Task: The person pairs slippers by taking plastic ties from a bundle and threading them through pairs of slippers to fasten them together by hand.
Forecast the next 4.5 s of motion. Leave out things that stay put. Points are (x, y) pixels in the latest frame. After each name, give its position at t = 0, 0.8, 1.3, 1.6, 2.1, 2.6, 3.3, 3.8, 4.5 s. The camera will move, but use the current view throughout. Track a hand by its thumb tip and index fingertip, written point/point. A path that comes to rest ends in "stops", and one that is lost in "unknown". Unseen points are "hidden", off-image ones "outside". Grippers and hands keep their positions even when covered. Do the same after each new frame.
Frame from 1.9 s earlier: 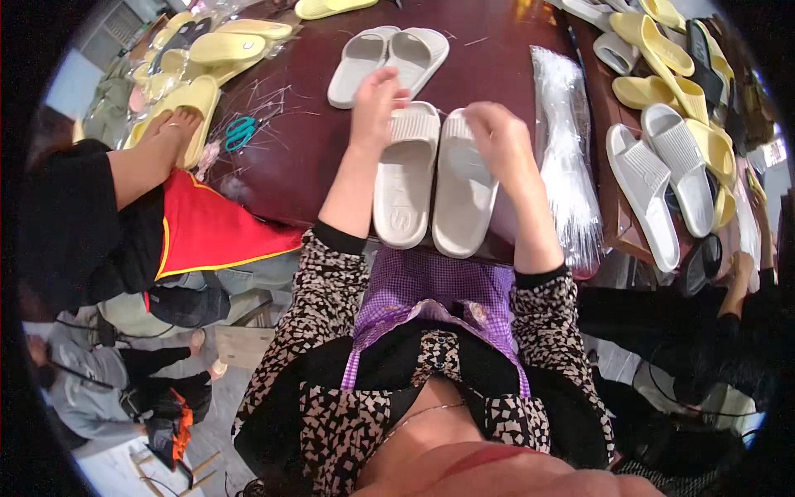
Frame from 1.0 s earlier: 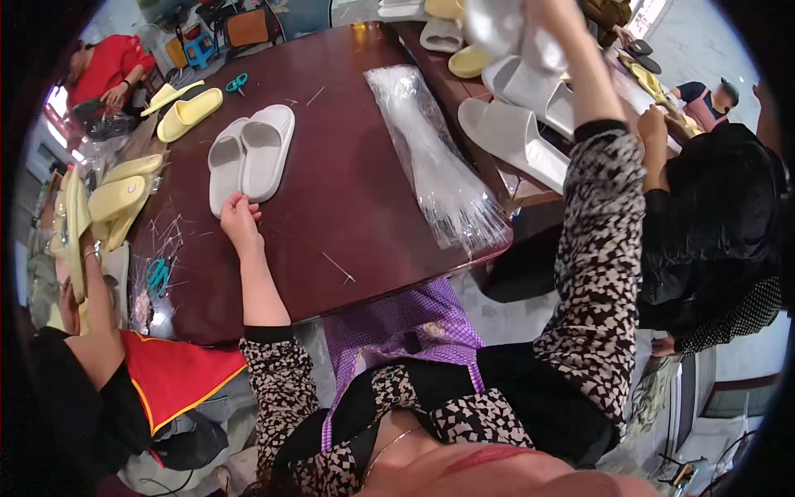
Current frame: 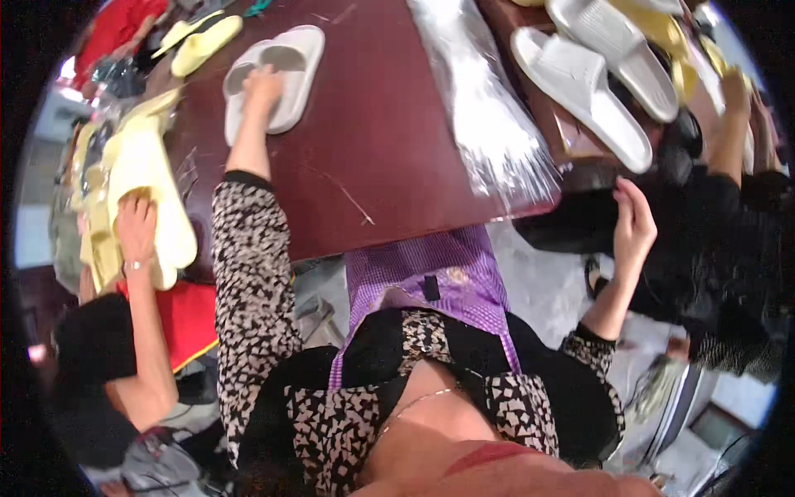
pair of grey slippers: (273, 82) (310, 126) (307, 134) stops
thin clear plastic tie: hidden hidden (551, 182) (554, 163) (607, 192) (691, 312) (614, 246) (368, 215) (328, 90)
left hand: (276, 74)/(267, 67) (337, 130)/(323, 112) (504, 172)/(514, 143) (513, 160)/(523, 122) (517, 160)/(523, 119) (518, 160)/(518, 120) (555, 269)/(565, 264) (322, 244)/(315, 245) (324, 145)/(318, 147)
right hand: (625, 192)/(623, 181) (559, 179)/(562, 176) (564, 185)/(567, 184) (575, 182)/(578, 178) (650, 197)/(641, 197) (724, 359)/(719, 363) (759, 235)/(749, 236) (390, 91)/(386, 98) (348, 65)/(347, 63)

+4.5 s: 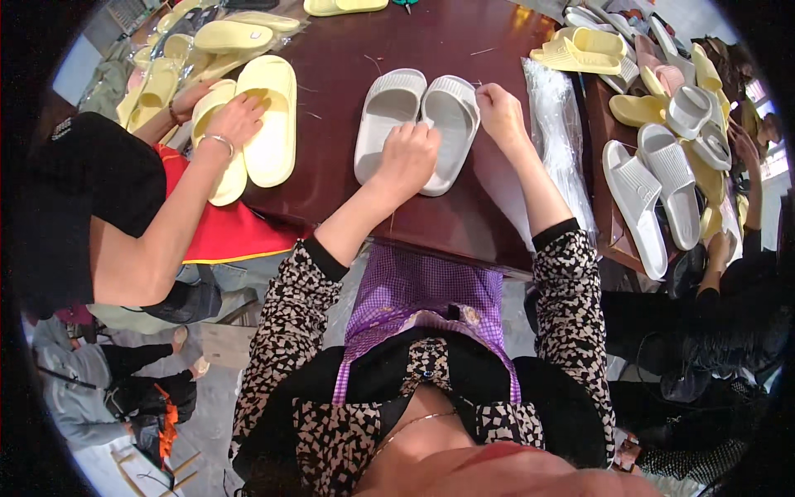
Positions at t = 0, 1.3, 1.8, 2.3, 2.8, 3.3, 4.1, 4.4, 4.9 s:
pair of grey slippers: (417, 127) (417, 127) (417, 127) (417, 127) (420, 152) (427, 170) (398, 180) (404, 192) (403, 186)
thin clear plastic tie: (457, 104) (454, 102) (445, 114) (438, 97) (433, 101) (432, 88) (431, 64) (423, 87) (428, 97)
left hand: (432, 145)/(428, 143) (419, 137)/(420, 134) (414, 156)/(406, 156) (396, 122)/(399, 121) (407, 132)/(410, 130) (430, 148)/(433, 139) (420, 78)/(421, 75) (424, 94)/(426, 100) (413, 91)/(422, 93)
right hand: (480, 95)/(478, 93) (476, 81)/(477, 78) (476, 84)/(474, 80) (473, 81)/(471, 77) (443, 86)/(439, 82) (427, 90)/(425, 89) (427, 68)/(426, 64) (431, 81)/(429, 79) (442, 98)/(441, 91)

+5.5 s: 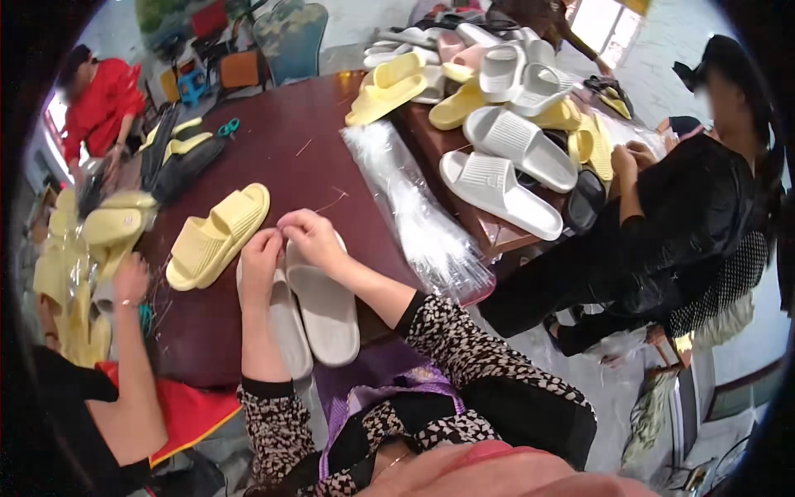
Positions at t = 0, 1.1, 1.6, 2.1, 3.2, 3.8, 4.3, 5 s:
pair of grey slippers: (301, 301) (295, 305) (298, 306) (303, 305) (305, 298) (286, 301) (319, 265) (481, 196)
left hand: (277, 234)/(284, 236) (272, 227)/(278, 226) (277, 230)/(282, 229) (274, 233)/(281, 234) (270, 233)/(274, 230) (226, 259)/(227, 254) (229, 264)/(229, 256) (226, 267)/(227, 260)
right hand: (287, 228)/(285, 224) (288, 225)/(287, 223) (288, 227)/(287, 224) (286, 229)/(282, 227) (282, 227)/(279, 221) (296, 293)/(286, 282) (319, 257)/(326, 251) (490, 191)/(483, 180)

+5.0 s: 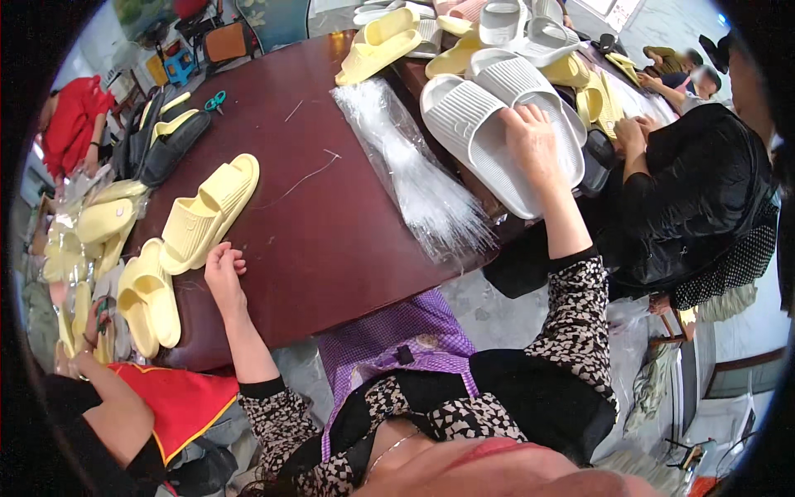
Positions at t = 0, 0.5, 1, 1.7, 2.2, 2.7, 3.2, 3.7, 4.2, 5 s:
pair of grey slippers: (503, 127) (525, 98) (529, 85) (496, 96) (498, 110) stops
yellow slipper: (193, 231) (193, 231) (193, 231) (193, 231) (193, 231) (204, 230) (276, 244) (312, 260) (317, 304) (295, 241)
yellow slipper: (229, 189) (229, 189) (229, 189) (229, 189) (229, 189) (240, 187) (351, 184) (423, 194) (444, 214) (350, 210)
left hand: (228, 249)/(229, 242) (229, 250)/(230, 244) (233, 254)/(233, 247) (233, 246)/(235, 240) (201, 262)/(204, 263) (189, 256)/(194, 257) (244, 283)/(248, 273) (255, 295)/(256, 280) (245, 261)/(248, 249) (286, 280)/(276, 265)
right hand: (511, 127)/(502, 116) (523, 99)/(515, 91) (527, 85)/(520, 78) (502, 96)/(494, 89) (522, 120)/(515, 112) (478, 168)/(467, 157) (412, 188)/(404, 173) (463, 165)/(453, 163) (455, 142)/(447, 144) (515, 227)/(515, 222)

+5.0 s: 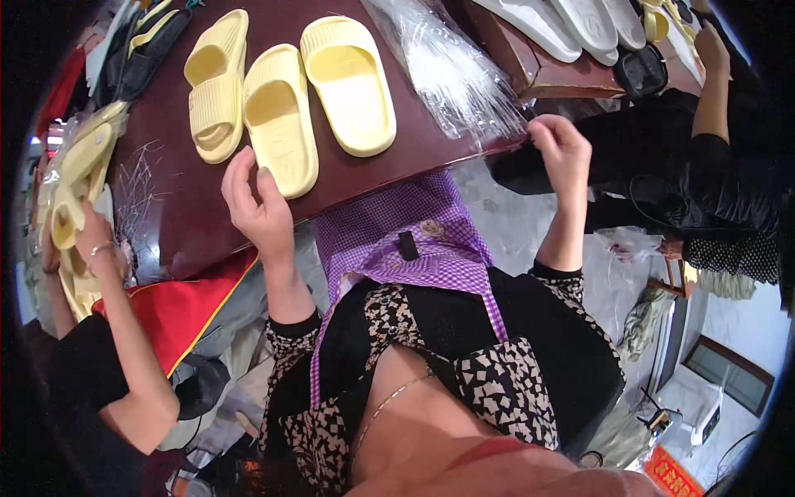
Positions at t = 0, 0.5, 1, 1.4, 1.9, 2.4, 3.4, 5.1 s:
thin clear plastic tie: hidden hidden (512, 115) (510, 176) (534, 117) (611, 178) (387, 161) (322, 22)
left hand: (263, 170)/(250, 154) (317, 172)/(309, 152) (383, 157)/(382, 138) (486, 155)/(495, 139) (492, 144)/(494, 136) (513, 161)/(512, 153) (335, 195)/(330, 188) (301, 102)/(302, 97)
right hand: (535, 125)/(535, 120) (497, 124)/(505, 124) (501, 128)/(509, 131) (535, 207)/(541, 211) (560, 146)/(553, 136) (638, 174)/(625, 167) (394, 115)/(393, 124) (335, 10)/(332, 2)

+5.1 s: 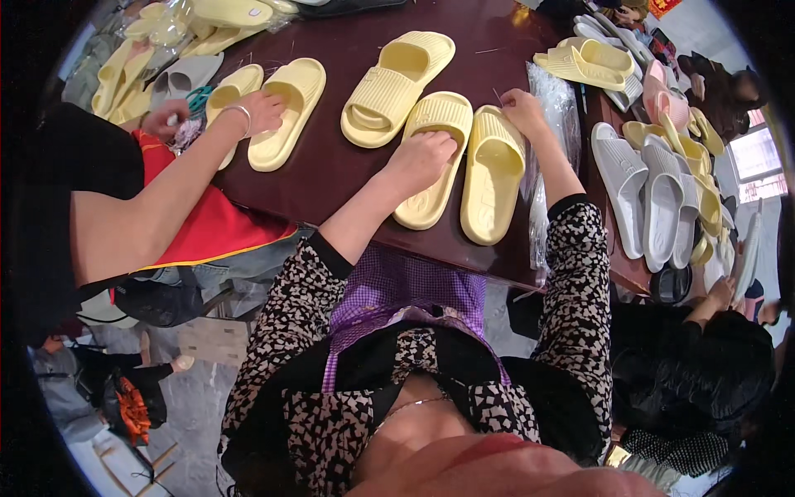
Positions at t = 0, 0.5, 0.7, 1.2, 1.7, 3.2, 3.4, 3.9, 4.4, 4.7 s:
yellow slipper: (432, 159) (434, 164) (434, 160) (429, 160) (429, 160) (429, 160) (429, 160) (442, 174) (664, 105) (666, 118)
yellow slipper: (493, 174) (493, 174) (493, 174) (493, 174) (493, 174) (493, 174) (493, 174) (498, 180) (698, 138) (695, 161)
thin clear plastic tie: (494, 109) (440, 96) (458, 77) (481, 78) (486, 86) (464, 92) hidden hidden hidden hidden
left hand: (444, 155)/(447, 152) (444, 156)/(452, 148) (446, 150)/(454, 139) (468, 95)/(469, 89) (469, 94)/(471, 93) (453, 94)/(457, 91) (407, 71)/(410, 68) (355, 108)/(355, 103) (355, 110)/(352, 106) (375, 106)/(368, 93)
right hand: (502, 104)/(504, 96) (447, 96)/(443, 93) (465, 83)/(463, 79) (481, 84)/(478, 80) (489, 92)/(484, 90) (479, 97)/(476, 93) (505, 116)/(502, 105) (471, 167)/(469, 157) (679, 97)/(680, 97) (604, 139)/(602, 133)

